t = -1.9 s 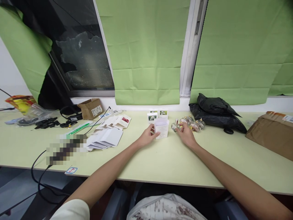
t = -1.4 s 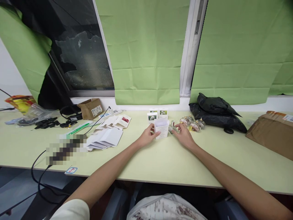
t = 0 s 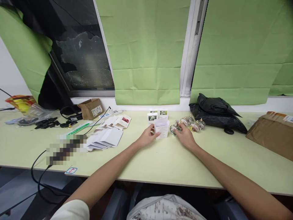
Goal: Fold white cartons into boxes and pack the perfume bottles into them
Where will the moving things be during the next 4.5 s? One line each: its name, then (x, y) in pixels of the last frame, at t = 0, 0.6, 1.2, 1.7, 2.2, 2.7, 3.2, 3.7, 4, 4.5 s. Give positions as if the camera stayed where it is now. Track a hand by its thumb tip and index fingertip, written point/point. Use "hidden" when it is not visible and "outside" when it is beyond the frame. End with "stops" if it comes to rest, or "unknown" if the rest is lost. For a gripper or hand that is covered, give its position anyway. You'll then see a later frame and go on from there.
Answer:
white carton with flower picture: (162, 129) (160, 128) (159, 129) (161, 133) (163, 133) (164, 136) stops
small glass perfume bottle: (175, 128) (174, 131) (168, 128) (165, 132) (166, 131) stops
left hand: (161, 132)/(159, 128) (159, 130)/(157, 125) (160, 133)/(161, 127) (165, 136)/(164, 130) (167, 136)/(166, 131) (168, 137)/(168, 130) stops
right hand: (175, 129)/(176, 127) (173, 132)/(173, 129) (172, 133)/(170, 126) (171, 135)/(167, 128) (170, 134)/(171, 124) (171, 132)/(171, 122) (170, 132)/(169, 122) (170, 133)/(169, 122) (169, 133)/(169, 122) (168, 133)/(166, 124)

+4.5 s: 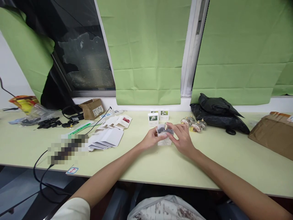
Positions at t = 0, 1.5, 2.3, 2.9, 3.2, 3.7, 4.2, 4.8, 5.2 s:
left hand: (168, 136)/(168, 129) (166, 136)/(166, 130) (164, 133)/(158, 125) (164, 134)/(159, 126) (163, 134)/(156, 128) (163, 134)/(156, 128) (164, 135)/(160, 130) stops
right hand: (169, 133)/(167, 124) (168, 136)/(165, 131) (170, 134)/(167, 129) (171, 133)/(170, 125) (171, 133)/(170, 126) (172, 133)/(170, 131) (171, 133)/(170, 132) (172, 133)/(174, 126) (172, 133)/(173, 127)

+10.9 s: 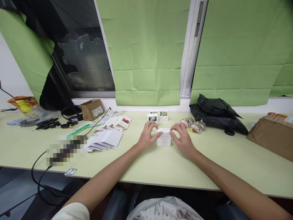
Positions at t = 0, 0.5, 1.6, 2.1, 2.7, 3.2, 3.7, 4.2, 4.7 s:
white carton with flower picture: (164, 137) (164, 138) (165, 137) (166, 138) (165, 137) (166, 134) (166, 131) (167, 128) (166, 125)
left hand: (161, 132)/(159, 129) (160, 132)/(158, 129) (159, 132)/(158, 131) (160, 134)/(163, 135) (162, 139)/(160, 132) (161, 139)/(159, 137) (159, 136)/(159, 137) (159, 137)/(161, 135) (161, 137)/(162, 130)
right hand: (172, 132)/(171, 131) (173, 132)/(171, 131) (171, 134)/(173, 134) (168, 139)/(168, 132) (171, 138)/(170, 131) (172, 136)/(173, 126) (173, 135)/(173, 139) (171, 135)/(168, 136) (170, 137)/(166, 133)

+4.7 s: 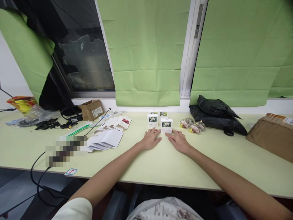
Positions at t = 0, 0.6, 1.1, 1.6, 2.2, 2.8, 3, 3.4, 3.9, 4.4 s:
white carton with flower picture: (166, 126) (166, 124) (164, 122) (164, 121) (165, 119) stops
left hand: (161, 138)/(162, 130) (152, 130)/(151, 128) (152, 130)/(152, 125) (154, 128)/(154, 125) stops
right hand: (170, 137)/(166, 133) (166, 137)/(165, 131) (164, 135)/(164, 129) (164, 133)/(163, 128) (164, 131)/(164, 126) (164, 131)/(164, 125) (164, 130)/(164, 125) (164, 130)/(165, 123) stops

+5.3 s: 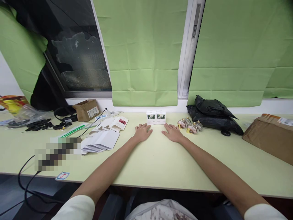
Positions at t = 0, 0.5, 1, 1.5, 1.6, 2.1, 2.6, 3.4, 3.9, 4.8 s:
left hand: (152, 129)/(151, 126) (152, 130)/(151, 127) (151, 131)/(150, 128) (151, 131)/(150, 128) (151, 131)/(149, 129) (151, 131)/(149, 129) (152, 132)/(149, 129) (154, 132)/(150, 130) (151, 131)/(149, 130) (149, 130)/(146, 131)
right hand: (162, 131)/(164, 124) (163, 132)/(164, 126) (164, 133)/(164, 127) (164, 133)/(164, 127) (164, 133)/(164, 128) (165, 132)/(166, 125) (165, 132)/(167, 130) stops

